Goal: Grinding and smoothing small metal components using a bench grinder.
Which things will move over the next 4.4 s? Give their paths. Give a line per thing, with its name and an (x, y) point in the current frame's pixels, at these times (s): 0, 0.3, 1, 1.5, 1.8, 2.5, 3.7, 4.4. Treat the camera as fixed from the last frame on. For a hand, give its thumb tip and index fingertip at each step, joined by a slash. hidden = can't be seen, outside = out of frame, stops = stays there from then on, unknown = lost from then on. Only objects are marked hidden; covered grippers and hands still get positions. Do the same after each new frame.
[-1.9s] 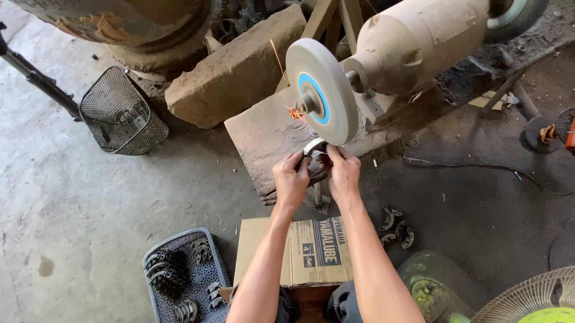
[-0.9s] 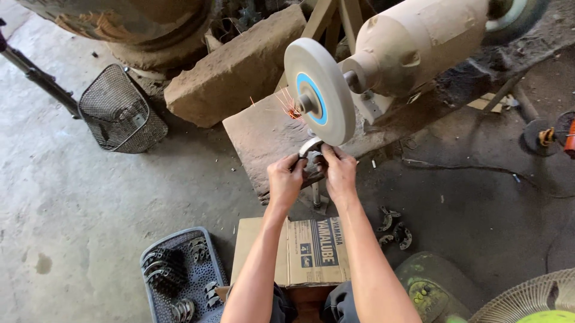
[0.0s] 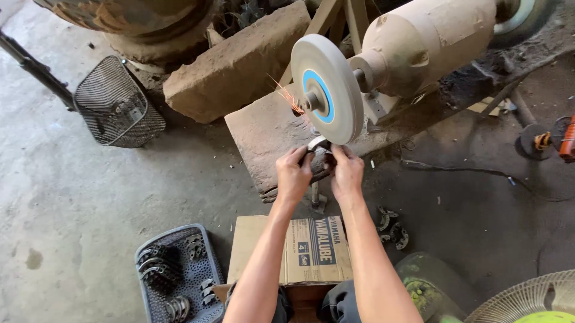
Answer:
curved metal clutch shoe: (318, 144) (314, 142) (334, 147) (343, 148) (325, 146) (338, 145) (341, 148) (326, 147)
left hand: (311, 153)/(309, 144) (301, 155)/(299, 147) (331, 153)/(329, 152) (338, 154)/(337, 151) (313, 159)/(312, 154) (333, 151)/(333, 148) (331, 144)/(334, 147) (322, 161)/(326, 164)
right hand: (334, 142)/(328, 142) (327, 144)/(321, 140) (357, 138)/(349, 136) (365, 137)/(358, 133) (340, 143)/(334, 141) (360, 137)/(352, 135) (359, 144)/(351, 143) (340, 141)/(334, 141)

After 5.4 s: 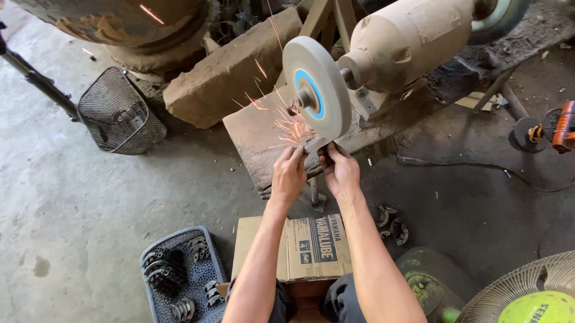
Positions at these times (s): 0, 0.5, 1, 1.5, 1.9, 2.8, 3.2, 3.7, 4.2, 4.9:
curved metal clutch shoe: (316, 145) (311, 146) (309, 142) (313, 143) (312, 142) (321, 146) (330, 149) (307, 158) (295, 206) (285, 213)
left hand: (303, 156)/(305, 143) (302, 159)/(300, 156) (300, 156)/(299, 152) (305, 151)/(303, 147) (299, 153)/(297, 146) (317, 156)/(316, 154) (324, 150)/(323, 147) (301, 175)/(300, 169) (295, 237)/(289, 226) (280, 239)/(280, 226)
right hand: (332, 144)/(328, 140) (324, 145)/(320, 143) (323, 143)/(319, 140) (330, 144)/(325, 141) (327, 145)/(321, 143) (339, 138)/(334, 138) (351, 138)/(342, 138) (322, 149)/(315, 151) (303, 189)/(295, 192) (295, 198)/(287, 194)

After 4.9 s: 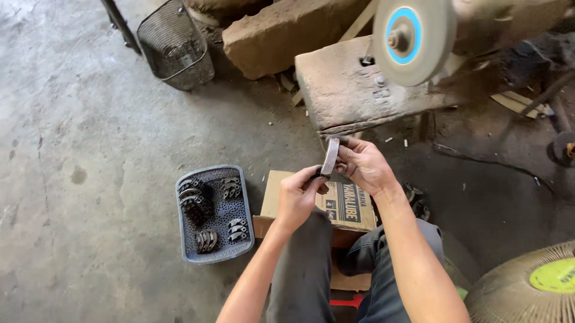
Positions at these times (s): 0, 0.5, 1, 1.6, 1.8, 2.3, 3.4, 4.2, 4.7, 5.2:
curved metal clutch shoe: (331, 157) (281, 152) (282, 138) (365, 100) (362, 97) (365, 97) (366, 96) (361, 97) (336, 108) (280, 153)
left hand: (322, 179)/(324, 168) (290, 177)/(293, 166) (282, 159)/(288, 153) (349, 118)/(349, 117) (347, 116)/(346, 116) (348, 115)/(346, 114) (347, 115)/(346, 116) (344, 113)/(343, 109) (323, 130)/(323, 131) (297, 170)/(297, 159)
right hand: (343, 145)/(334, 140) (299, 141)/(292, 141) (306, 136)/(300, 134) (372, 109)/(368, 107) (368, 108)/(366, 105) (370, 107)/(367, 103) (369, 107)/(365, 104) (367, 108)/(362, 105) (344, 111)/(337, 110) (294, 139)/(284, 151)

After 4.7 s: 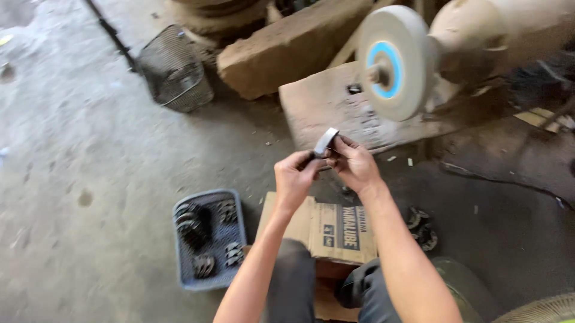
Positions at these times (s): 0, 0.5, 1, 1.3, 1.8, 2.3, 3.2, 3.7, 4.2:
curved metal clutch shoe: (326, 142) (271, 192) (218, 239) (212, 256) (215, 262) (221, 271) stops
curved metal clutch shoe: (407, 222) (407, 222) (407, 222) (407, 222) (407, 222) (407, 222) (407, 222) (409, 219) (412, 195)
left hand: (317, 159)/(318, 160) (288, 206)/(289, 194) (230, 243)/(226, 242) (222, 251)/(219, 254) (211, 239)/(209, 240) (371, 201)/(368, 190) (409, 235)/(407, 222) (390, 242)/(387, 227) (409, 214)/(401, 205)
right hand: (340, 137)/(333, 136) (284, 174)/(275, 185) (237, 189)/(239, 187) (226, 195)/(228, 193) (247, 193)/(249, 192) (435, 166)/(422, 170) (397, 209)/(409, 210) (410, 212)/(414, 208) (441, 189)/(437, 188)

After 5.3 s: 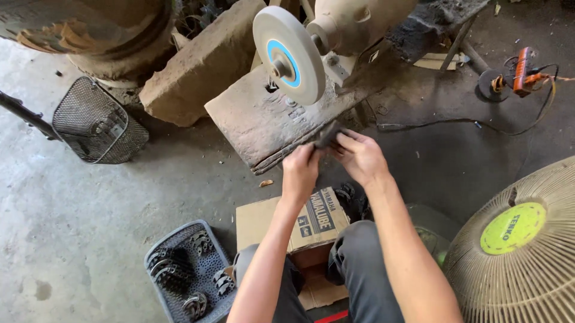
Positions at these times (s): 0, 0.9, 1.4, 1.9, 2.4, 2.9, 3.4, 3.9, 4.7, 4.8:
curved metal clutch shoe: (328, 135) (310, 126) (314, 129) (306, 128) (303, 127) stops
left hand: (319, 153)/(317, 141) (302, 125)/(300, 123) (305, 126)/(303, 123) (301, 131)/(300, 130) (298, 135)/(296, 133) (298, 133)/(295, 129) (297, 134)/(295, 133) (300, 138)/(298, 139) stops
right hand: (341, 135)/(333, 129) (325, 121)/(318, 119) (331, 115)/(323, 110) (320, 116)/(318, 112) (314, 118)/(309, 116) (317, 121)/(310, 119) (315, 120)/(310, 117) (316, 120)/(310, 118) (311, 119)/(306, 120) (310, 120)/(305, 120)

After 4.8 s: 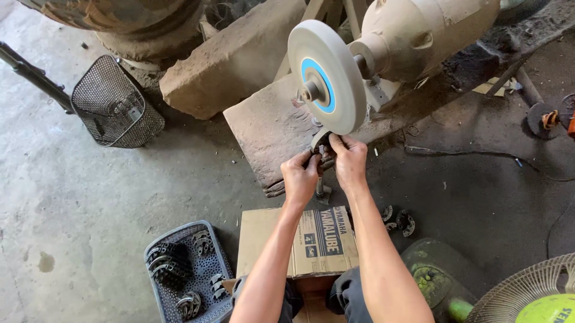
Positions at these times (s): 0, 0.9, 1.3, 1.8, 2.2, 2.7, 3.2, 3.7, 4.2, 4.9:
curved metal clutch shoe: (321, 140) (316, 139) (316, 140) (314, 141) (320, 139) (336, 140) (337, 139) (332, 141) (332, 144) (321, 138)
left hand: (318, 154)/(318, 156) (306, 153)/(304, 150) (310, 152)/(307, 147) (307, 149)/(304, 145) (309, 150)/(306, 141) (328, 142)/(324, 141) (330, 143)/(328, 141) (324, 146)/(321, 140) (322, 145)/(320, 139) (309, 150)/(307, 141)
right hand: (332, 134)/(326, 132) (327, 138)/(321, 134) (331, 135)/(324, 132) (331, 136)/(324, 133) (336, 139)/(331, 135) (355, 132)/(345, 130) (355, 132)/(348, 127) (350, 134)/(342, 131) (348, 135)/(342, 132) (334, 139)/(328, 135)

